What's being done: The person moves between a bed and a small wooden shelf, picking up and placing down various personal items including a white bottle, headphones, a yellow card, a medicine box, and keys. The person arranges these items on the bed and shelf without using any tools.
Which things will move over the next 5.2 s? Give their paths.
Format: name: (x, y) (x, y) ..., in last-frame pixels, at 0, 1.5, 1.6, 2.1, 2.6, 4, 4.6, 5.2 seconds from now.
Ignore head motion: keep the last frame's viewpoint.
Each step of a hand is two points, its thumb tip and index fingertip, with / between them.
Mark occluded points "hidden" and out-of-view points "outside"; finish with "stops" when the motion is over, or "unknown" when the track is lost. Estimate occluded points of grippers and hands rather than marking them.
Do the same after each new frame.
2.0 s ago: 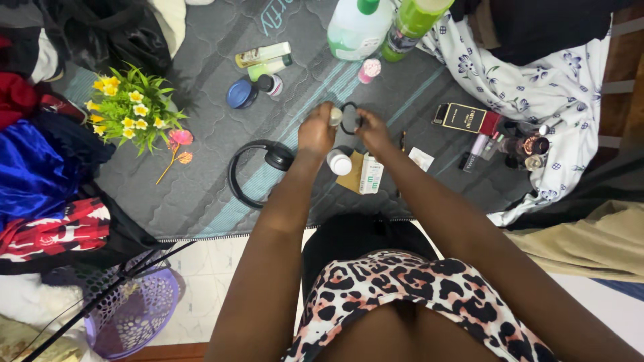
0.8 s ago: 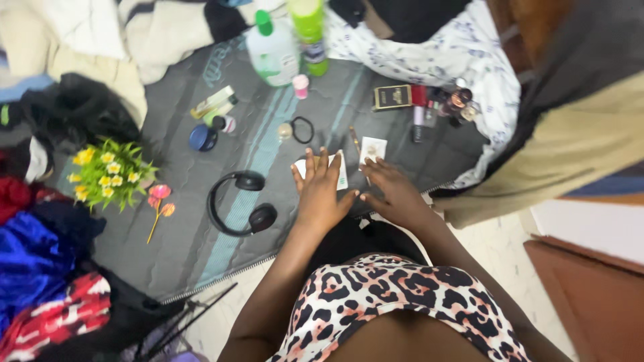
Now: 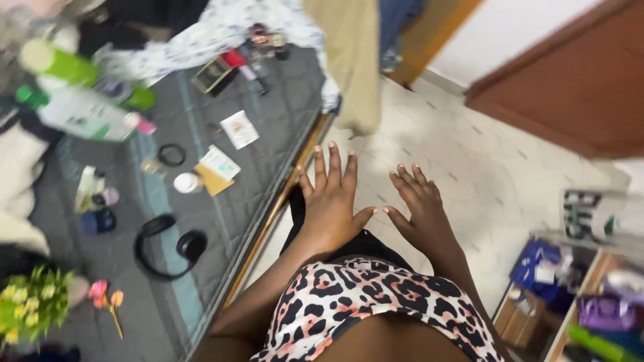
left hand: (374, 212)/(350, 154) (637, 247)/outside outside outside outside outside outside outside
right hand: (386, 209)/(392, 174) outside (642, 281)/outside outside outside outside outside outside

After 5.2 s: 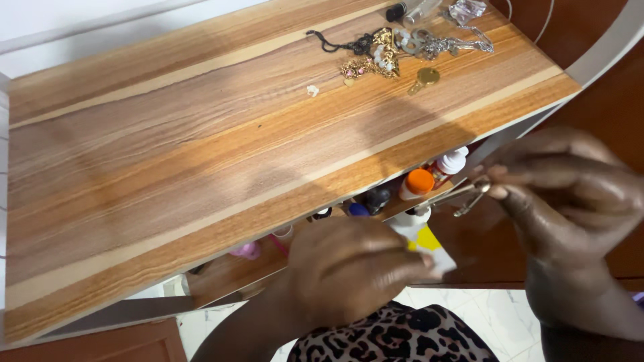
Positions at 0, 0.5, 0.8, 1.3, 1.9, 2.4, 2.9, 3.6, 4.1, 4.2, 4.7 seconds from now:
yellow and white sachet: (427, 246) (421, 236) (436, 233) (428, 243) (404, 243) (401, 242) (418, 248) (464, 295) outside outside outside
bunch of silver keys: (465, 193) (479, 198) (464, 203) (444, 195) (413, 183) (411, 188) (431, 200) (461, 256) outside outside outside
single brass key: (426, 78) (426, 78) (426, 78) (426, 78) (426, 77) (429, 129) (446, 152) (437, 225) (395, 304) (390, 336) hidden
left hand: (429, 274)/(428, 266) (453, 252)/(456, 223) (462, 252)/(465, 217) (455, 257)/(458, 211) (435, 250)/(429, 190) (431, 247)/(424, 198) (444, 258)/(441, 216) (481, 302)/(476, 269) outside outside outside
right hand: (500, 182)/(505, 182) (493, 173)/(501, 170) (484, 185)/(492, 185) (470, 153)/(472, 152) (422, 154)/(417, 98) (442, 155)/(439, 152) (481, 139)/(488, 140) (468, 234)/(458, 216) (426, 326)/(388, 305) (421, 357)/(384, 344) outside

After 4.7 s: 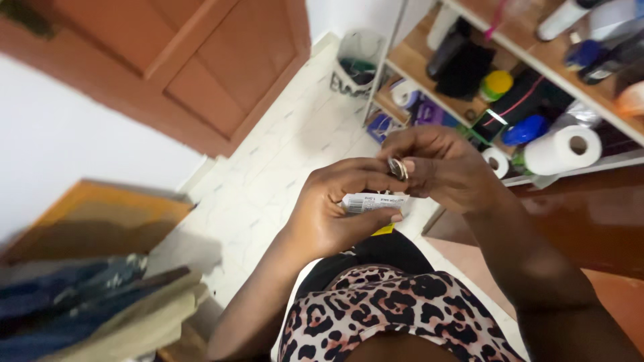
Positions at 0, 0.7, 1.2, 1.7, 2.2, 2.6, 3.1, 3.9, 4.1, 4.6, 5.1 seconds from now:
yellow and white sachet: (376, 207) outside outside outside outside outside outside outside outside outside outside
bunch of silver keys: (397, 170) (263, 334) outside hidden hidden hidden outside outside outside outside outside
left hand: (397, 220)/(400, 188) outside outside outside outside outside outside outside outside outside outside
right hand: (413, 165)/(391, 157) (263, 322)/(254, 321) outside outside outside outside outside outside outside outside outside

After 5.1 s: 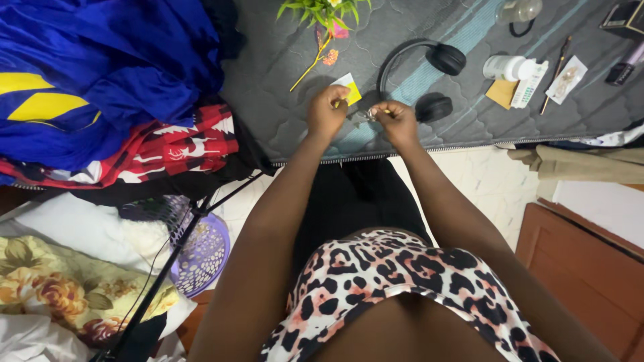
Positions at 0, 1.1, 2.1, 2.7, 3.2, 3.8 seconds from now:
yellow and white sachet: (347, 89) (344, 90) (381, 99) (481, 131) (565, 142) (575, 120)
bunch of silver keys: (365, 117) (358, 115) (355, 118) hidden hidden (602, 110)
left hand: (347, 101)/(348, 91) (354, 116)/(354, 112) (355, 123)/(357, 121) (468, 122)/(466, 110) (558, 135)/(557, 123) (593, 122)/(599, 118)
right hand: (374, 111)/(372, 112) (377, 115)/(372, 105) (392, 114)/(396, 112) (505, 132)/(498, 129) (561, 152)/(561, 147) (568, 130)/(563, 128)

